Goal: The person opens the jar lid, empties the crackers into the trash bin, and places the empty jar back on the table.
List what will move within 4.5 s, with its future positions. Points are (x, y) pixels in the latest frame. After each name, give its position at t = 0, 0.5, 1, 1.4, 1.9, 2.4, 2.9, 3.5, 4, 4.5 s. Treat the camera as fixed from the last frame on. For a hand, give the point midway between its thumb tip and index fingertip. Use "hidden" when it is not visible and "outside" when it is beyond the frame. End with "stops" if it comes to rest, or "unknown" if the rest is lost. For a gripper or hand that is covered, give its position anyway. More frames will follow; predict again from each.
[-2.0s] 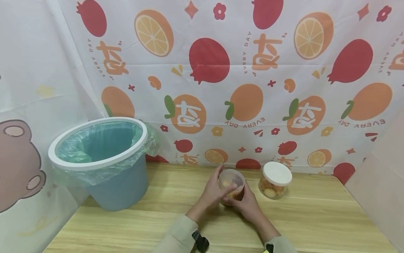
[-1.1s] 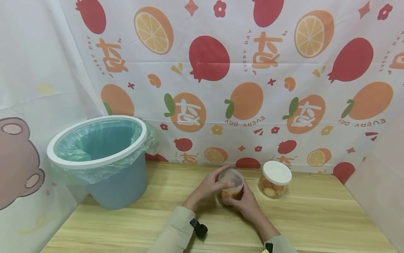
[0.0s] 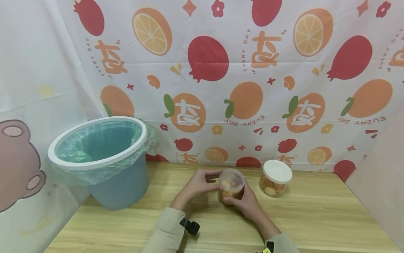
left hand: (214, 180) (215, 179) (224, 175) (225, 176) (218, 177) (214, 179) (217, 176) (225, 177) (227, 176) (225, 172)

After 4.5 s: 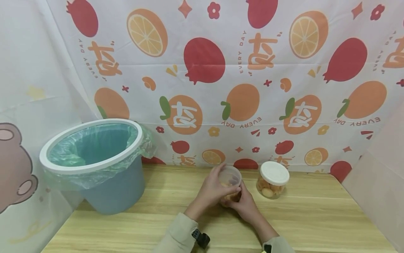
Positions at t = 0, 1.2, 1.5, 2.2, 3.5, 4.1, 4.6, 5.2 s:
translucent round jar lid: (230, 176) (201, 164) (198, 165) (195, 171) (193, 177) (194, 180) stops
left hand: (222, 175) (193, 161) (189, 163) (187, 169) (184, 175) (186, 178) stops

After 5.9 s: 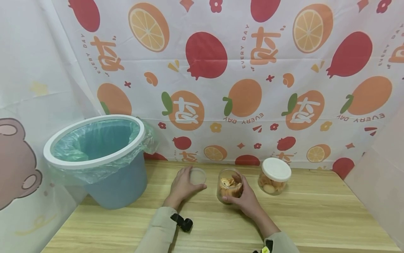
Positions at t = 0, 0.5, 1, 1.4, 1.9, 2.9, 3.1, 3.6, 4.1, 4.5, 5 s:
left hand: (188, 176) (188, 175) (188, 174) (188, 174) (188, 174) (179, 156) (160, 154) (70, 145) (43, 153) (44, 153) (47, 154)
right hand: (219, 184) (233, 174) (259, 162) (255, 166) (232, 178) (219, 183) stops

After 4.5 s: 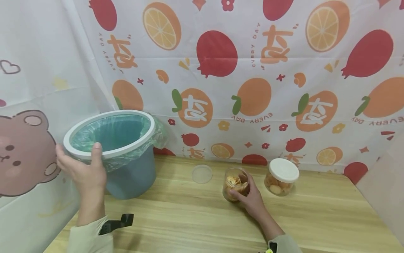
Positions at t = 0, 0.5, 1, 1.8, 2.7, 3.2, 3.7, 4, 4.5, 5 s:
clear plastic jar: (236, 185) (235, 185) (236, 185) (226, 177) (190, 128) (162, 118) (145, 114) (144, 115) (143, 117) (141, 118)
bunch of golden crackers: (236, 186) (235, 186) (236, 186) (225, 178) (190, 131) (164, 123) (148, 119) (146, 120) (144, 122) (142, 125)
right hand: (226, 181) (225, 182) (225, 182) (214, 173) (176, 124) (149, 114) (134, 113) (133, 115) (129, 115) (127, 117)

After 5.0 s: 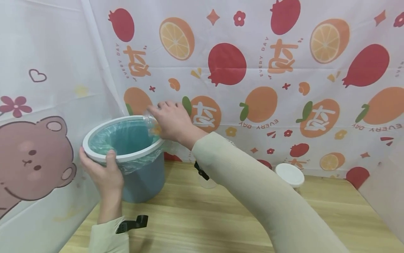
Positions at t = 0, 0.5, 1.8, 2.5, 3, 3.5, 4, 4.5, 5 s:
clear plastic jar: (156, 123) (153, 124) (150, 120) (176, 117) (215, 130) (247, 158) (251, 163) (248, 174) (245, 181)
right hand: (142, 122) (138, 120) (137, 120) (165, 116) (204, 128) (236, 154) (239, 159) (237, 168) (234, 174)

